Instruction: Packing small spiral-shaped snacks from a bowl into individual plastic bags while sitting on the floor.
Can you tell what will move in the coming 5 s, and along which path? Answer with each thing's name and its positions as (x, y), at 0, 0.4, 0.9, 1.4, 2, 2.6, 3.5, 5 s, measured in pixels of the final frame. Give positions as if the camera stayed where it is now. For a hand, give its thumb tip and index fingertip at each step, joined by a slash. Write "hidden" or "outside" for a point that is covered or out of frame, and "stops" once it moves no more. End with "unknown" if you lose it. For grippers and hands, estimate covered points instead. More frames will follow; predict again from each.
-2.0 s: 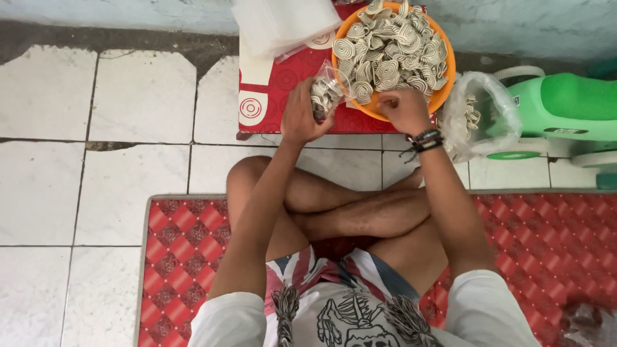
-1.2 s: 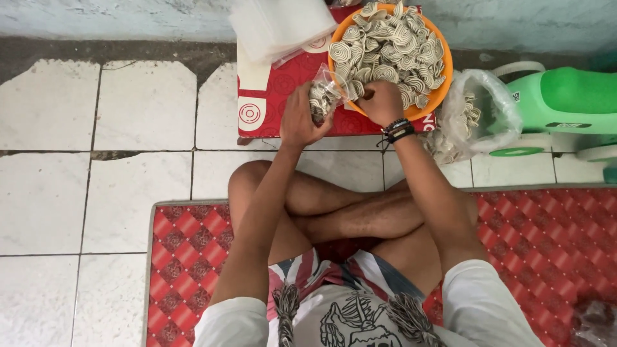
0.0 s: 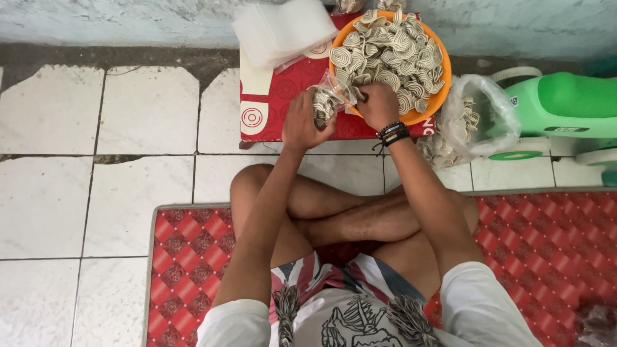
small clear plastic bag of spiral snacks: (327, 102) (327, 103) (328, 103) (327, 104) (327, 102) (330, 102) (344, 101) (340, 105)
spiral snack piece: (354, 94) (356, 97) (374, 87) (341, 88) hidden hidden hidden hidden
left hand: (335, 122)/(315, 89) (335, 121)/(316, 88) (336, 122)/(316, 89) (336, 122)/(317, 89) (337, 121)/(316, 86) (332, 107)/(313, 76) outside (358, 81)/(356, 72)
right hand: (361, 98)/(363, 102) (365, 98)/(371, 107) (380, 93)/(386, 83) (349, 87)/(349, 83) (347, 88)/(340, 84) (352, 86)/(349, 85) (370, 91)/(367, 81) (367, 79)/(364, 77)

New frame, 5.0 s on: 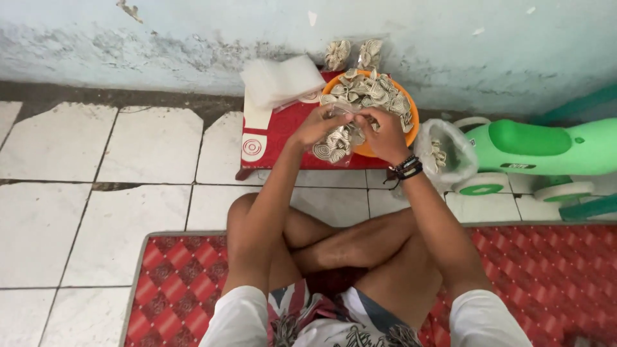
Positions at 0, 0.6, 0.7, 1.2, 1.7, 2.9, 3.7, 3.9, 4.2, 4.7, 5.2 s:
small clear plastic bag of spiral snacks: (336, 139) (353, 146) (351, 147) (358, 148) (361, 150) (356, 153) (360, 150) (357, 147) (346, 142) stops
left hand: (351, 118)/(349, 112) (356, 128)/(355, 116) (354, 129)/(353, 119) (358, 123)/(356, 118) (352, 141)/(348, 133) (345, 137)/(346, 136) (352, 138)/(351, 127) (352, 135)/(349, 118) (348, 132)/(346, 111) (351, 128)/(351, 113) (353, 139)/(358, 130)
right hand: (358, 116)/(356, 115) (361, 115)/(367, 111) (363, 117)/(370, 114) (363, 122)/(368, 115) (365, 117)/(366, 112) (368, 129)/(366, 130) (375, 121)/(372, 123) (375, 121)/(372, 122) (371, 126)/(368, 127) (367, 130)/(368, 129) (363, 141)/(363, 131)

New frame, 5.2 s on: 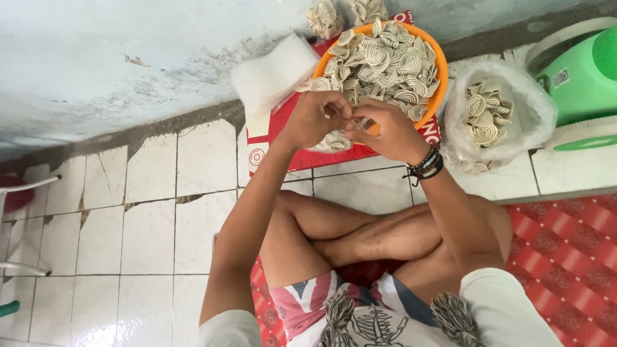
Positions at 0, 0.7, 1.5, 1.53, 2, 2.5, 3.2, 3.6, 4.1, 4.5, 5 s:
small clear plastic bag of spiral snacks: (335, 136) (355, 113) (365, 118) (365, 118) (363, 120) (364, 121) (365, 127) (362, 132) (364, 140) (362, 146) (356, 149)
left hand: (349, 128)/(349, 117) (341, 99)/(331, 90) (340, 130)/(340, 126) (340, 130)/(340, 126) (341, 129)/(341, 123) (342, 128)/(344, 122) (348, 130)/(349, 127) (341, 139)/(344, 129) (349, 143)/(346, 135) (347, 145)/(341, 139) (348, 125)/(350, 123)
right hand: (345, 134)/(350, 119) (343, 129)/(355, 85) (359, 140)/(374, 104) (359, 140)/(374, 104) (357, 142)/(369, 106) (356, 142)/(366, 103) (358, 148)/(366, 115) (363, 148)/(359, 110) (355, 137)/(356, 129) (357, 130)/(354, 130) (359, 118)/(363, 125)

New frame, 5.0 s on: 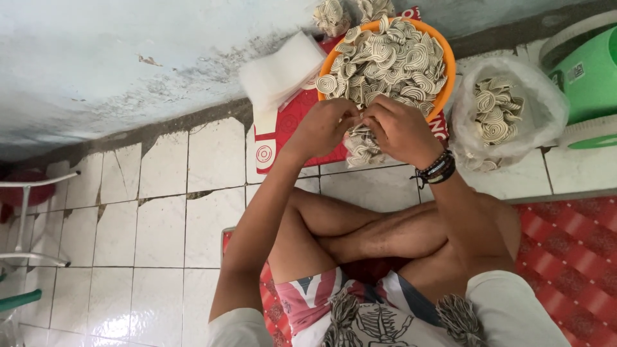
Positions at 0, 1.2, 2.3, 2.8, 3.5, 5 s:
left hand: (354, 122)/(357, 119) (342, 138)/(342, 133) (343, 141)/(344, 137) (349, 140)/(349, 139) (352, 138)/(352, 136) (351, 137)/(357, 129)
right hand: (365, 114)/(370, 121) (353, 156)/(346, 115) (356, 152)/(357, 120) (358, 157)/(356, 122) (360, 155)/(358, 124) (360, 153)/(362, 125)

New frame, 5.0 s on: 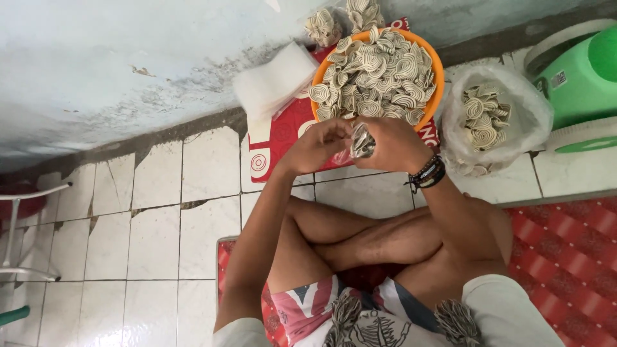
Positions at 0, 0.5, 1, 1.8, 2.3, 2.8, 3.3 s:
small clear plastic bag of spiral snacks: (362, 142) (362, 145) (378, 133) (383, 131) (384, 133) (378, 136) (372, 138)
left hand: (346, 144)/(352, 136) (349, 146)/(355, 134) (359, 146)/(351, 119) (365, 155)/(363, 146) (368, 143)/(366, 144) (368, 139)/(365, 136) (366, 129)/(361, 129)
right hand: (355, 160)/(357, 132) (358, 164)/(362, 135) (368, 154)/(368, 124) (367, 148)/(380, 124) (371, 152)/(376, 127) (369, 156)/(375, 130) (361, 157)/(374, 136)

